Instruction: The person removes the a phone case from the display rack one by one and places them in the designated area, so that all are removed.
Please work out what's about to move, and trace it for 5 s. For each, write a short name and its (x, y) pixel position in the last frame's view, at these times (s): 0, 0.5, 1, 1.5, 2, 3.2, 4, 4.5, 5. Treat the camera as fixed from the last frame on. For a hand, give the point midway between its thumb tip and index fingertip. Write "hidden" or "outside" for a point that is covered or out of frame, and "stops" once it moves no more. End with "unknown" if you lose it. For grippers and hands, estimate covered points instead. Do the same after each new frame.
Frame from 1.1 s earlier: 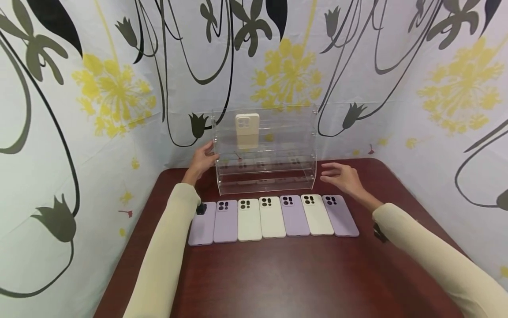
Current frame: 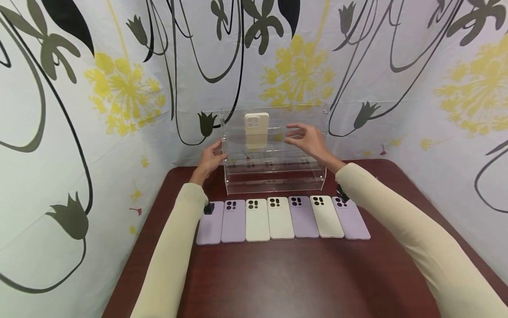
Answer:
cream phone case: (256, 130) (256, 130) (257, 131) (257, 129) (261, 122) (291, 135) (321, 160) (338, 168) (352, 178)
right hand: (290, 134) (277, 124) (270, 122) (270, 121) (275, 112) (307, 120) (336, 145) (355, 153) (369, 164)

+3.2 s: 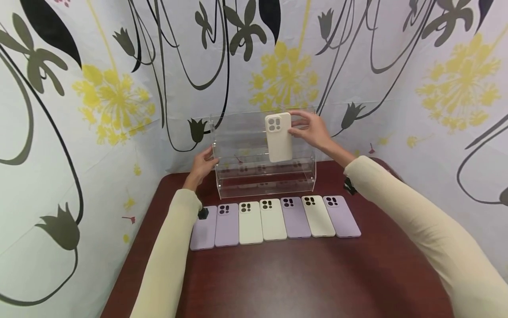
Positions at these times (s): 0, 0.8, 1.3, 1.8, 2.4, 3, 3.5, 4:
cream phone case: (279, 137) (308, 161) (326, 168) (340, 177) (361, 188) (365, 200) (364, 210) (364, 213)
right hand: (293, 122) (322, 145) (341, 152) (355, 163) (375, 173) (379, 184) (375, 194) (375, 199)

